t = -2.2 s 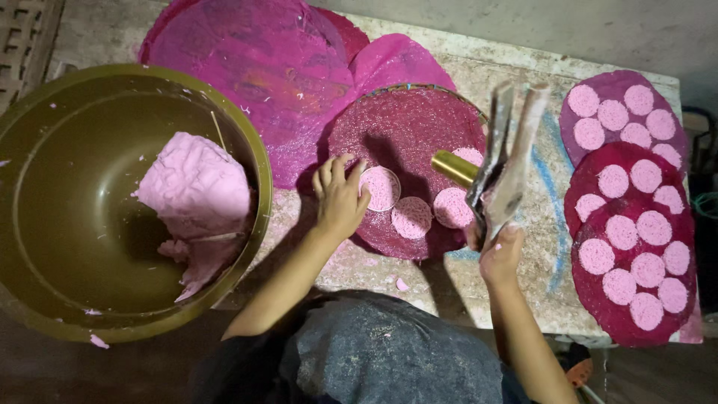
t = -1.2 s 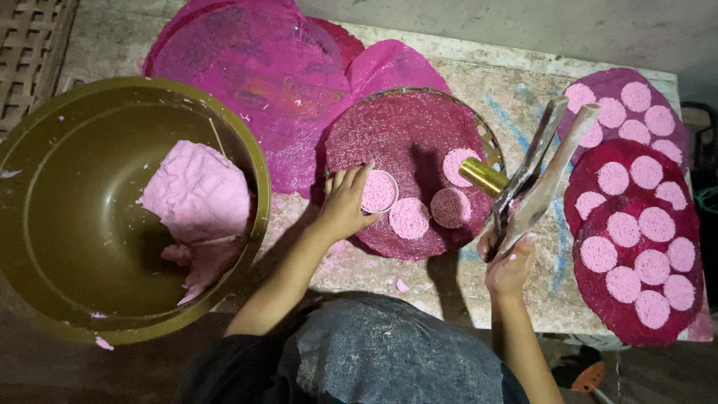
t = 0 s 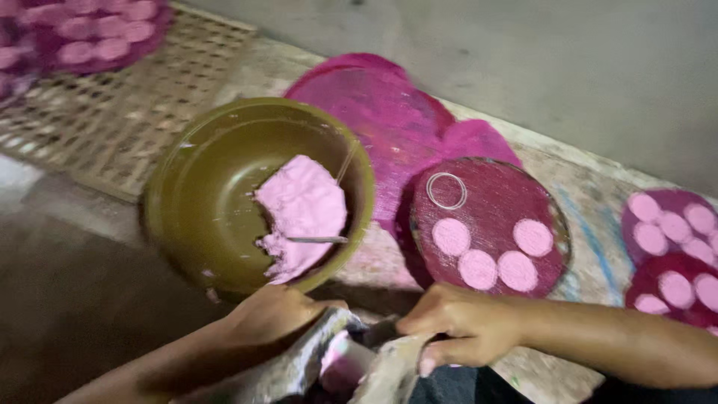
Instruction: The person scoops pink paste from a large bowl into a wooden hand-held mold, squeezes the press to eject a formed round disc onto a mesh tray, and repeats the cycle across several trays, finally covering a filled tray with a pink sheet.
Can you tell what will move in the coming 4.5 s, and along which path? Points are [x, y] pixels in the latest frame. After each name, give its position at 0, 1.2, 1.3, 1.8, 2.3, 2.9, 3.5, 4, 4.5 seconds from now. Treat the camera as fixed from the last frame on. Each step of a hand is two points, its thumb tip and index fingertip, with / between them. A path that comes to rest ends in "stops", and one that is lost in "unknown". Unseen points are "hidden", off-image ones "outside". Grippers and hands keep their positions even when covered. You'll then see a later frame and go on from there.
wooden hand press with brass nozzle: [350, 361] [195, 230] [200, 232] [231, 225] [260, 233] [238, 220] [215, 195] [234, 182] [232, 191]
flat metal knife: [314, 239] hidden hidden [340, 239] [284, 242] [285, 217] [253, 195] [283, 211] [295, 244]
left hand: [327, 337]/[351, 310] [218, 232]/[213, 226] [222, 230]/[221, 224] [238, 229]/[205, 206] [280, 248]/[270, 224] [261, 230]/[255, 204] [228, 197]/[205, 173] [255, 198]/[222, 170] [246, 230]/[248, 223]
right hand: [424, 370]/[428, 351] [331, 249]/[306, 233] [340, 258]/[328, 252] [381, 238]/[373, 232] [336, 253]/[321, 237] [353, 226]/[339, 212] [312, 226]/[279, 186] [309, 227]/[292, 199] [310, 206]/[301, 161]

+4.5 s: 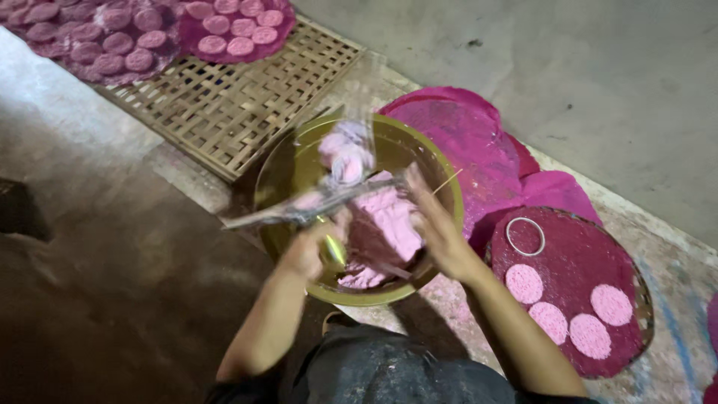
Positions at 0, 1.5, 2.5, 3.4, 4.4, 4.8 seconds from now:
wooden hand press with brass nozzle: [337, 191] [697, 387] [688, 383] [599, 305] [565, 272] [546, 274]
thin white ring mold: [525, 237] [525, 237] [522, 281] stops
round woven tray with dark red mesh: [570, 290] [545, 285] [564, 289] stops
left hand: [341, 229]/[342, 224] [499, 225]/[504, 224] [504, 304]/[522, 256] [545, 228]/[565, 217] [506, 195]/[520, 205] [491, 200]/[504, 207]
right hand: [409, 221]/[412, 178] outside/[642, 393] outside/[636, 379] [659, 345]/[599, 364] [596, 300]/[590, 333] [574, 300]/[569, 339]

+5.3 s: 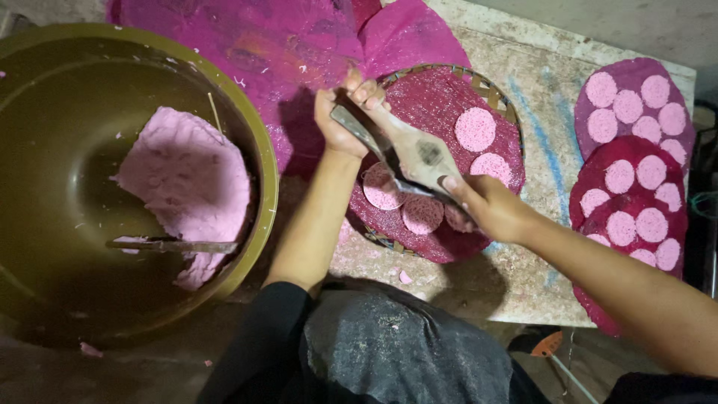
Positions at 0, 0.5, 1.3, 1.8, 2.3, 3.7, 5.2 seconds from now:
wooden hand press with brass nozzle: [415, 157] [460, 176] [549, 228] [551, 227] [539, 223] [483, 200] [472, 151]
thin white ring mold: [384, 187] [384, 187] [384, 187] [384, 187] [387, 186] [442, 177] [442, 177]
left hand: [331, 83]/[347, 88] [369, 161]/[382, 141] [366, 183]/[370, 174] [355, 185]/[352, 181] [379, 185]/[377, 154] [424, 85]/[488, 99] [406, 71]/[420, 95]
right hand: [441, 177]/[451, 214] [497, 229]/[459, 210] [555, 282]/[522, 234] [555, 284]/[522, 235] [540, 278]/[512, 237] [518, 221]/[487, 246] [496, 174]/[501, 187]

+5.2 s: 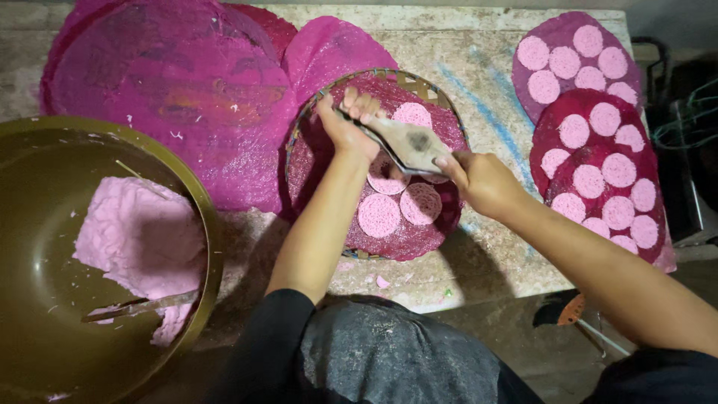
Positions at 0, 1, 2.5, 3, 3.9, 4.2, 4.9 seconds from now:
wooden hand press with brass nozzle: [409, 146] [432, 128] [356, 347] outside outside outside outside
thin white ring mold: [387, 175] [388, 171] [330, 142] stops
flat metal knife: [142, 306] [142, 306] [142, 306] [142, 306] [139, 298] [182, 242] [157, 344]
left hand: [327, 87]/[346, 106] [355, 151]/[355, 127] [352, 352]/[375, 300] [224, 381]/[228, 365] [28, 338]/[20, 332] [20, 343]/outside [5, 352]/outside
right hand: [436, 163]/[448, 172] [456, 157]/[450, 176] [402, 372]/[407, 309] outside/[340, 386] [162, 280]/[152, 262] [191, 255]/[199, 251] [197, 322]/[190, 315]

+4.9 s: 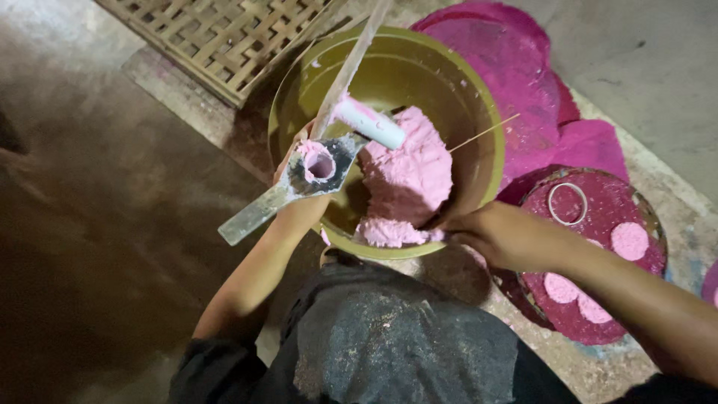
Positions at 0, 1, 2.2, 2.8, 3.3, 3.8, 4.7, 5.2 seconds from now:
wooden hand press with brass nozzle: [323, 151] [360, 128] [361, 157] [355, 152] [358, 145] [352, 148] [324, 97] [470, 202]
flat metal knife: [432, 233] [410, 168] [429, 183] [439, 169] [437, 156] [416, 169] [390, 173] [391, 185]
left hand: [344, 159]/[329, 128] [373, 140]/[356, 102] [371, 172]/[374, 156] [363, 162]/[362, 125] [364, 155]/[361, 108] [352, 160]/[354, 121] [340, 115]/[309, 71] [434, 249]/[460, 230]
right hand: [454, 241]/[439, 233] [418, 195]/[415, 164] [471, 198]/[469, 191] [493, 195]/[492, 185] [492, 188]/[485, 172] [446, 189]/[440, 177] [421, 204]/[402, 169] [574, 194]/[563, 119]

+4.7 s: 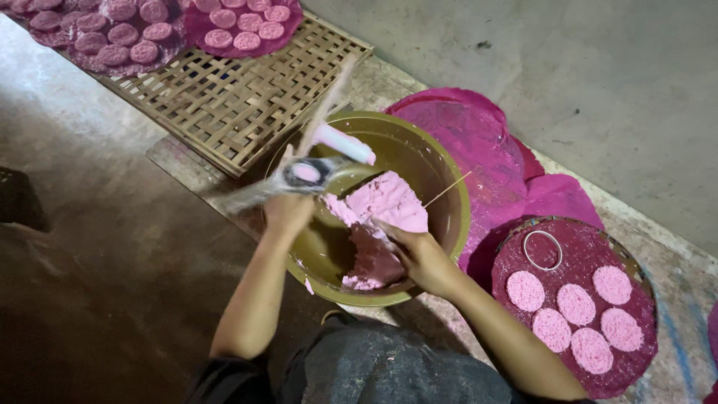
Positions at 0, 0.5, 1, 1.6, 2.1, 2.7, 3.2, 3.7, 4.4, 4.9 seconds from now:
wooden hand press with brass nozzle: [309, 166] [431, 245] [464, 337] [613, 369] outside [679, 402] [634, 365] [614, 318] [567, 282] [584, 279]
thin white ring mold: [543, 250] [543, 250] [543, 250] [543, 250] [543, 250] [526, 287] [548, 289] [554, 281] stops
flat metal knife: [370, 228] [371, 238] [372, 249] stops
round woven tray with dark red mesh: [574, 303] [574, 303] [574, 303] [563, 292] [543, 288] [567, 288] stops
left hand: [322, 180]/[295, 146] [406, 292]/[430, 273] [443, 345]/[446, 325] [533, 237]/[531, 212] [481, 239]/[481, 236] [499, 306]/[519, 253] [541, 311]/[544, 256] [568, 233]/[592, 225] [509, 195]/[527, 202] [534, 194]/[548, 206]
right hand: [399, 255]/[379, 223] [510, 232]/[493, 172] [504, 372]/[515, 327] outside/[588, 401] outside outside/[624, 397] outside/[600, 379] [686, 372]/[617, 377] [608, 313]/[576, 344] [616, 312]/[599, 328]

